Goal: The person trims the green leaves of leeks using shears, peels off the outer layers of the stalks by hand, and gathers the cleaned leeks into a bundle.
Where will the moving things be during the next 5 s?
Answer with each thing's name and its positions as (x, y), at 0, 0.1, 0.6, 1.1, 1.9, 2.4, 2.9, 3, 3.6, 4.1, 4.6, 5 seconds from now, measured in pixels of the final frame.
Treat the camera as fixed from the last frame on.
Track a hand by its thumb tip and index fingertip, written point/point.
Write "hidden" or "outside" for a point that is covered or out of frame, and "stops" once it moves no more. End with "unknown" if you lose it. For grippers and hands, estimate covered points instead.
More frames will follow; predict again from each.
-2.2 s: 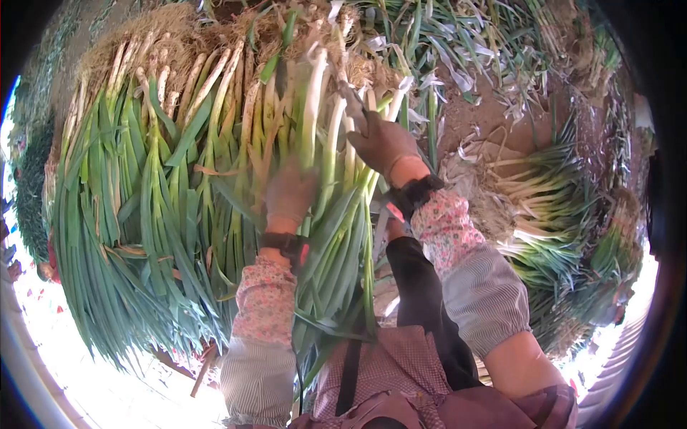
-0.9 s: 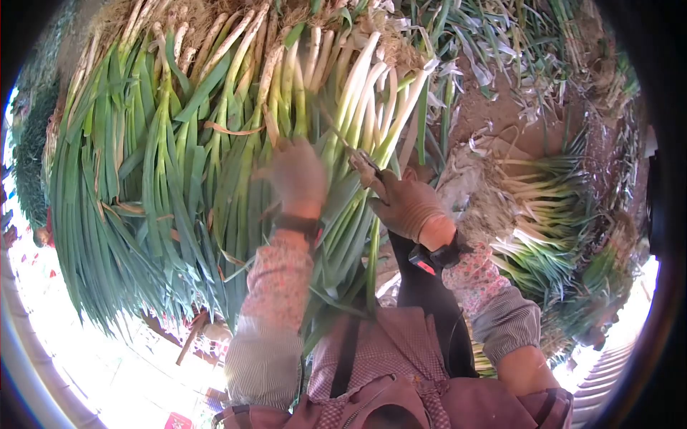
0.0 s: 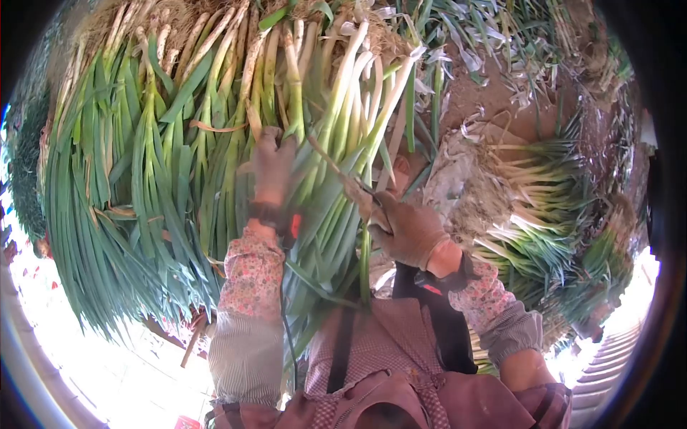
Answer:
metal shears: (351, 187) (341, 180) (342, 191) (342, 135) (343, 73) (377, 101) (339, 141) (324, 148) (291, 174) (271, 164) (270, 82) (276, 137)
leek: (295, 131) (293, 129) (292, 137) (296, 132) (299, 119) (366, 131) (339, 129) (339, 129) (339, 129) (339, 129) hidden hidden
leek: hidden hidden hidden hidden hidden hidden (242, 110) (242, 110) (233, 138) (229, 133) (234, 126) (231, 125)
left hand: (292, 138)/(284, 137) (290, 137)/(278, 136) (283, 135)/(273, 133) (284, 135)/(272, 125) (304, 122)/(293, 116) (359, 145)/(352, 122) (238, 116)/(231, 115) (245, 114)/(234, 112) (235, 144)/(226, 130) (238, 144)/(221, 138) (241, 142)/(226, 131) (239, 136)/(224, 137)
right hand: (374, 226)/(381, 202) (367, 221)/(371, 196) (362, 229)/(370, 198) (354, 174)/(370, 154) (343, 102)/(362, 92) (377, 136)/(397, 126) (352, 183)/(367, 160) (339, 187)/(353, 161) (306, 211)/(319, 188) (289, 198)/(304, 173) (278, 109)/(302, 95) (290, 169)/(308, 142)

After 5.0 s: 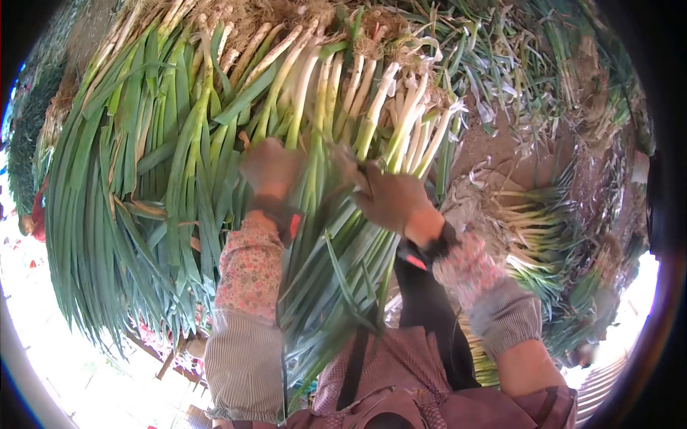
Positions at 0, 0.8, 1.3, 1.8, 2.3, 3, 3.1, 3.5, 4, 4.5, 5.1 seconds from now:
metal shears: (345, 163) (423, 161) (419, 170) (373, 178) (372, 154) (370, 115) (361, 119) (365, 114) (407, 137) (395, 128) (417, 161)
leek: (291, 143) (360, 168) (364, 157) (363, 151) (363, 151) hidden hidden hidden hidden hidden hidden
leek: hidden (321, 137) (321, 137) (321, 139) (331, 149) (324, 149) (324, 150) (325, 160) (373, 195) (371, 192) (384, 187)
left hand: (297, 155)/(278, 153) (380, 200)/(364, 178) (403, 179)/(394, 172) (332, 146)/(309, 134) (342, 158)/(322, 141) (332, 158)/(317, 145) (328, 160)/(313, 145) (327, 169)/(316, 147) (381, 207)/(366, 185) (376, 207)/(361, 177) (370, 200)/(366, 190)
right hand: (358, 195)/(371, 173) (425, 198)/(436, 184) (425, 204)/(428, 192) (386, 218)/(394, 198) (378, 192)/(389, 173) (369, 141)/(384, 136) (366, 148)/(380, 140) (371, 147)/(379, 138) (409, 174)/(421, 165) (403, 157)/(418, 152) (418, 195)/(428, 181)

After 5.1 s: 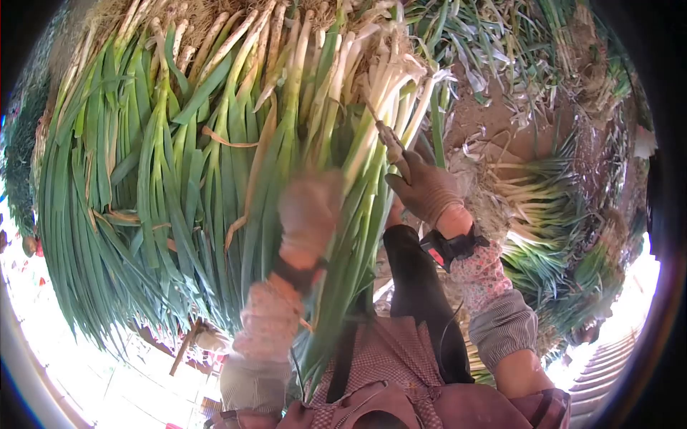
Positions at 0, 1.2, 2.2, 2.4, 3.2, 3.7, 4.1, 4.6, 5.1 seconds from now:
metal shears: (389, 139) (339, 114) (384, 128) (365, 157) (381, 156) (370, 165) (383, 125) (405, 117) (350, 127)
leek: (288, 129) (293, 132) (352, 175) (337, 169) hidden hidden hidden hidden hidden
leek: hidden hidden hidden hidden (313, 105) (306, 119) (324, 151) (357, 161) hidden
left hand: (337, 186)/(332, 176) (303, 147)/(283, 133) (351, 188)/(343, 175) (327, 159)/(308, 150) (326, 115)/(311, 111) (312, 121)/(303, 127) (360, 174)/(328, 161) (360, 183)/(320, 152) (291, 134)/(271, 126)
right hand: (391, 178)/(404, 161) (344, 148)/(363, 130) (385, 166)/(404, 156) (373, 196)/(389, 175) (386, 200)/(400, 181) (377, 206)/(388, 180) (385, 159)/(399, 155) (398, 145)/(409, 137) (357, 168)/(372, 155)

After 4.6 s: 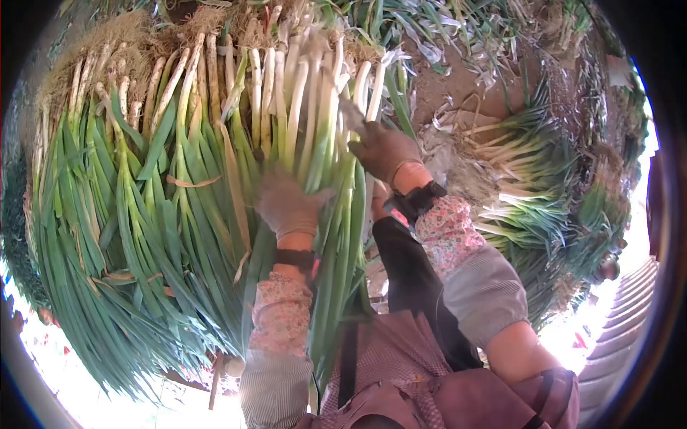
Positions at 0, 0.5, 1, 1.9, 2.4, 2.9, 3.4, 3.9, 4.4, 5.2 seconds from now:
metal shears: (352, 115) (297, 142) (281, 180) (265, 163) (238, 120) (232, 95) (279, 127) (251, 176) (259, 171) (247, 146)
leek: hidden (190, 138) (198, 151) (223, 168) (210, 182) (198, 194) (255, 215) (247, 223) stops
leek: hidden hidden hidden hidden hidden hidden hidden (182, 160) (188, 177) (159, 217)
left hand: (325, 192)/(278, 172) (243, 165)/(223, 162) (206, 160)/(189, 150) (244, 172)/(223, 169) (236, 181)/(229, 171) (230, 194)/(229, 177) (292, 224)/(282, 204) (206, 157)/(194, 158) (222, 170)/(210, 167) (218, 209)/(214, 188)
right hand: (350, 147)/(362, 134) (312, 181)/(327, 163) (301, 216)/(311, 189) (290, 201)/(300, 175) (256, 153)/(276, 129) (243, 124)/(265, 107) (293, 172)/(309, 141) (277, 210)/(288, 184) (280, 205)/(291, 176) (267, 172)/(277, 155)

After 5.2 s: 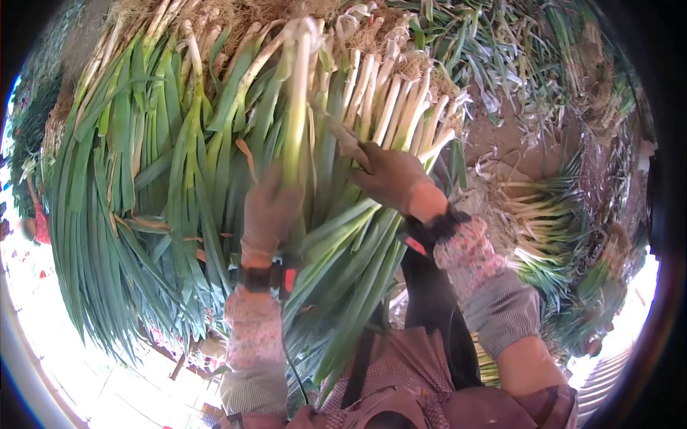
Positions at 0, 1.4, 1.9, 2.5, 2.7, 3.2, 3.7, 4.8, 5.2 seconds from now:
metal shears: (343, 137) (350, 154) (355, 150) (350, 179) (352, 179) (338, 196) (344, 129) (377, 217) (375, 216)
leek: (290, 172) (370, 149) (370, 149) (370, 149) (370, 149) (370, 149) hidden hidden hidden
leek: hidden hidden (303, 116) (301, 133) (299, 138) (298, 137) (299, 149) (327, 164) (327, 169)
left hand: (297, 187)/(294, 165) (288, 125)/(277, 117) (310, 127)/(284, 111) (313, 145)/(291, 135) (311, 149)/(290, 138) (308, 151)/(284, 139) (311, 166)/(290, 147) (334, 175)/(315, 157) (332, 178)/(312, 159)
right hand: (358, 167)/(366, 154) (361, 192)/(373, 173) (365, 187)/(379, 164) (364, 224)/(379, 198) (361, 224)/(375, 199) (351, 238)/(365, 211) (352, 162)/(366, 147) (380, 263)/(392, 238) (378, 264)/(388, 234)

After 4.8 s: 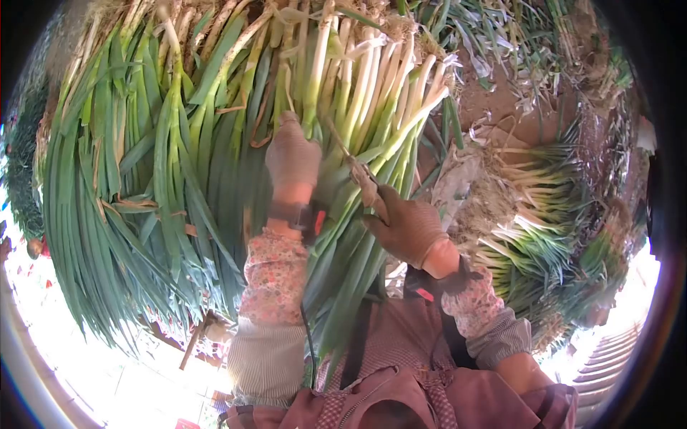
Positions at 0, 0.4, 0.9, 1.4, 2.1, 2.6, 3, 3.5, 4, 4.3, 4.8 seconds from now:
metal shears: (360, 175) (357, 174) (357, 159) (349, 174) (360, 77) (398, 99) (391, 111) (415, 81) (459, 129) (467, 136) (509, 166)
leek: (307, 127) (307, 132) (308, 126) (305, 126) (307, 150) (335, 154) (334, 149) (358, 140) hidden hidden hidden
bundle of peeled leeks: (365, 166) (365, 166) (365, 166) (365, 166) (365, 166) (365, 166) (365, 166) (365, 166) (348, 148) (345, 150) (345, 154)
left hand: (315, 137)/(294, 121) (312, 140)/(291, 123) (319, 142)/(299, 119) (314, 145)/(293, 125) (314, 159)/(297, 142) (344, 164)/(327, 146) (339, 158)/(329, 139) (386, 184)/(337, 128) (375, 181)/(333, 132) (367, 178)/(328, 134) (368, 174)/(334, 131)
right hand: (366, 223)/(378, 197) (364, 225)/(373, 193) (362, 204)/(372, 177) (358, 216)/(371, 187) (366, 108)/(371, 96) (394, 129)/(404, 118) (396, 146)/(407, 135) (412, 110)/(423, 108) (453, 148)/(453, 139) (463, 154)/(467, 156) (500, 177)/(512, 172)

